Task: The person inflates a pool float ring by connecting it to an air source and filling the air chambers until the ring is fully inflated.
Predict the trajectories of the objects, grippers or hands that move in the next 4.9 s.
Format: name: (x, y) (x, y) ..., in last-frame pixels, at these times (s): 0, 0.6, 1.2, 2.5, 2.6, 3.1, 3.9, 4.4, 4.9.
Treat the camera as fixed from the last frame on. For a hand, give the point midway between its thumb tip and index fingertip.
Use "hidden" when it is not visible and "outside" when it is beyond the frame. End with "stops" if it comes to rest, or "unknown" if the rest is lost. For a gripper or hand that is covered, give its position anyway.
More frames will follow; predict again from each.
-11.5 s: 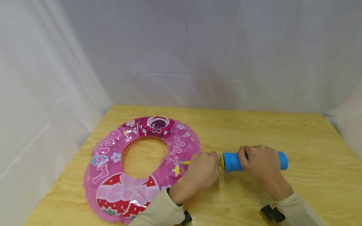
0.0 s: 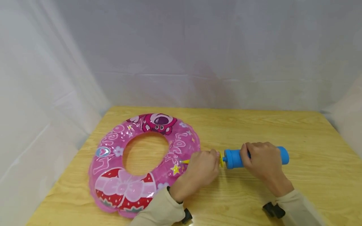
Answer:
blue hand air pump with yellow nozzle: (234, 159) (230, 158) (236, 158) (260, 158) (262, 158) (271, 157) (273, 156) (266, 157) (258, 158)
pink inflatable swim ring: (144, 164) (145, 165) (146, 165) (151, 166) stops
right hand: (242, 152) (239, 152) (243, 149) (268, 151) (269, 150) (281, 151) (283, 149) (275, 151) (268, 151)

